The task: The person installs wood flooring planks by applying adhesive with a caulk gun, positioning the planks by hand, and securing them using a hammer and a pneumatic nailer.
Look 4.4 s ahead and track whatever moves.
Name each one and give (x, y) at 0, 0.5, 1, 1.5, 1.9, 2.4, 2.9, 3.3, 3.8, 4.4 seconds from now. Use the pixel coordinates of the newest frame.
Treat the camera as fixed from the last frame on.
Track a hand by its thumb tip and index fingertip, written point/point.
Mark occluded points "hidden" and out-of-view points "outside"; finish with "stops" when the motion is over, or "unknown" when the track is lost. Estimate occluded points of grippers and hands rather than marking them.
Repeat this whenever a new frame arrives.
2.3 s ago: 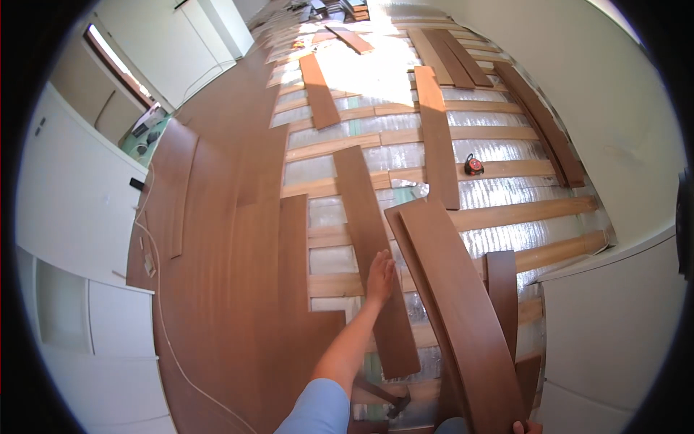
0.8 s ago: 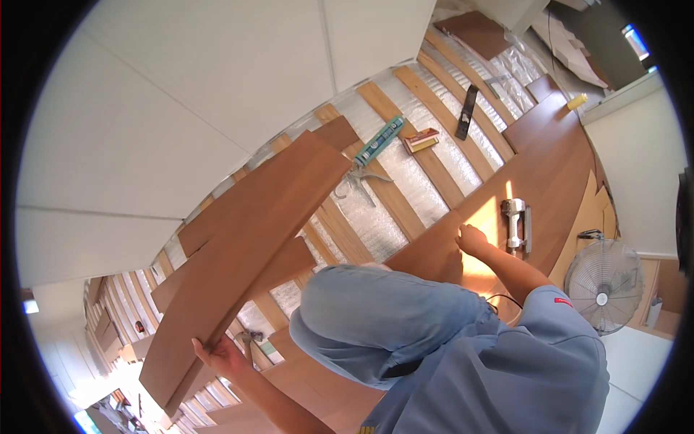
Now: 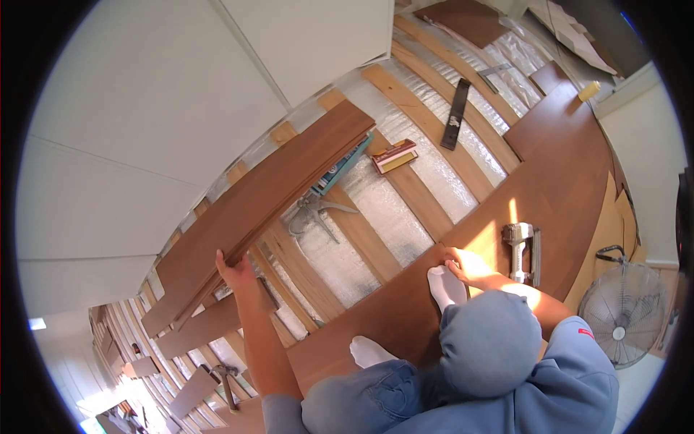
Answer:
brown wood flooring plank: (252, 206) (251, 185) (270, 184) stops
brown wood flooring plank: (222, 280) (221, 247) hidden hidden hidden hidden hidden hidden hidden hidden
teal caulk gun: (331, 182) (331, 182) (342, 172) (386, 173) (435, 219) (402, 259) (364, 276) (357, 280) (429, 239) (536, 144)
left hand: (216, 251)/(218, 243) (229, 211)/(232, 204) (242, 217)/(259, 222) (344, 235)/(360, 224) (381, 246)/(390, 240) (364, 289)/(373, 276) (341, 305)/(346, 292) (339, 312)/(345, 298) (415, 328)/(413, 327) (394, 329)/(395, 323)
right hand: (449, 264)/(447, 252) (363, 219)/(361, 199) (331, 226)/(323, 190) (446, 252)/(417, 162) (511, 230)/(484, 196) (457, 266)/(447, 250) (404, 277)/(406, 265) (396, 280)/(393, 267) (472, 245)/(467, 230) (571, 146)/(570, 144)

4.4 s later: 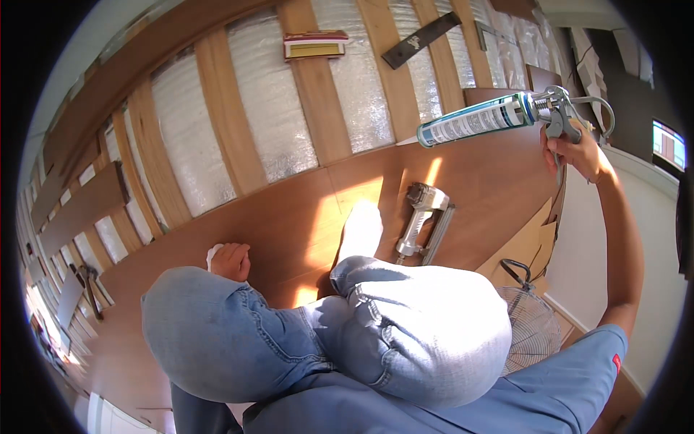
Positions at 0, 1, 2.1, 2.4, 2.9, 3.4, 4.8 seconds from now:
brown wood flooring plank: (114, 78) (114, 78) (114, 78) (114, 78) (114, 78) (114, 78) (309, 113)
teal caulk gun: (504, 113) (551, 149) (531, 149) (531, 151) (534, 161) (476, 15) outside
left hand: (244, 254)/(246, 248) (274, 243)/(281, 235) (272, 248)/(280, 239) (272, 247)/(280, 239) (270, 245)/(276, 241) (148, 101)/(151, 77) (260, 169)/(280, 87)
right hand: (550, 144)/(547, 141) (597, 180)/(565, 180) (545, 195)/(536, 186) (543, 198)/(534, 191) (566, 217)/(540, 201) (470, 50)/(485, 44) (351, 118)/(326, 122)

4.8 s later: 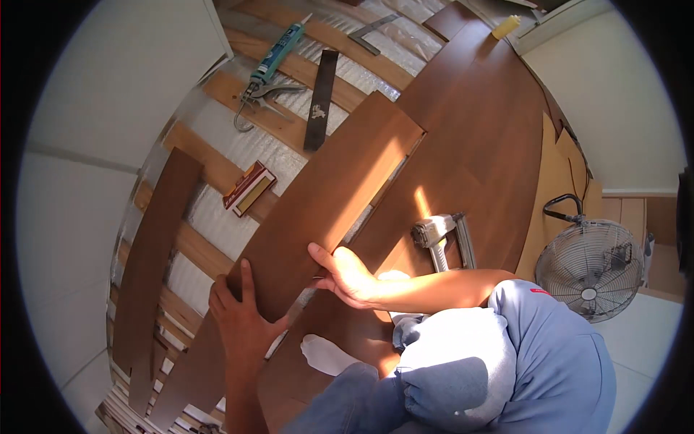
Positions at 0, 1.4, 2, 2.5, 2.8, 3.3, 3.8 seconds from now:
brown wood flooring plank: (291, 237) (315, 237) (309, 234) (321, 228) (307, 248) (313, 252) (316, 251)
left hand: (281, 317)/(245, 262) (240, 339)/(236, 349) (232, 332)/(229, 345) (240, 320)/(239, 334) (241, 317)/(237, 327) (246, 316)/(241, 324) (250, 312)/(244, 322)
right hand: (308, 245)/(299, 253) (354, 217)/(344, 225) (354, 210)/(342, 224) (362, 220)/(370, 228) (326, 190)/(326, 182) (332, 188)/(331, 183) (336, 185)/(336, 180)

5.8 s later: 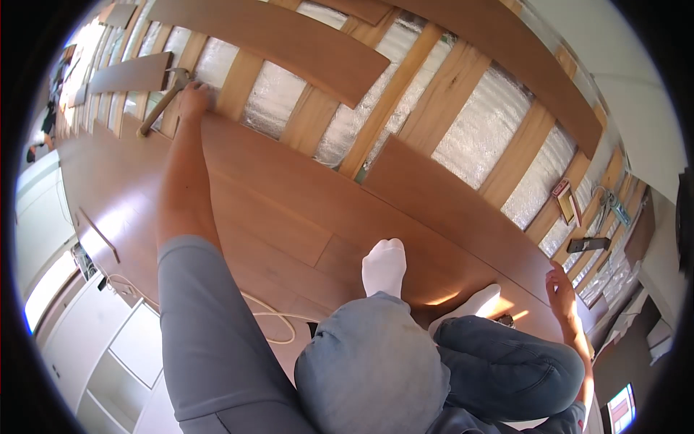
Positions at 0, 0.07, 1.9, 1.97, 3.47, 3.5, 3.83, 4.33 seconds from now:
claw hammer: (163, 103) (163, 103) (583, 218) (577, 216) (556, 214) (554, 210) (542, 212) (549, 206)
left hand: (204, 86)/(199, 83) (200, 88)/(198, 83) (428, 202)/(444, 165) (425, 201)/(440, 163) (422, 198)/(440, 161) (422, 198)/(440, 161) (429, 204)/(446, 168) (458, 289)/(480, 262)
right hand: (551, 281)/(552, 262) (551, 278)/(552, 259) (577, 221)/(582, 218) (576, 224)/(578, 217) (559, 227)/(561, 214) (557, 222)/(558, 209) (543, 225)/(549, 211) (543, 210)/(552, 201)

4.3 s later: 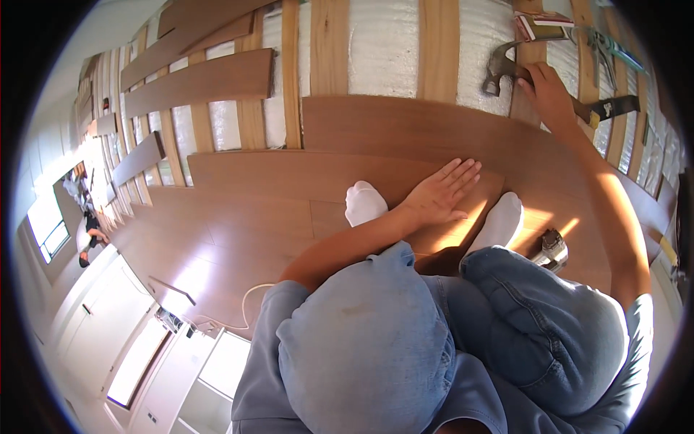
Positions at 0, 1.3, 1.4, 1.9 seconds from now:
right hand: (519, 83)/(523, 68) (595, 164)/(610, 164) (600, 170)/(615, 172) (596, 210)/(608, 214)

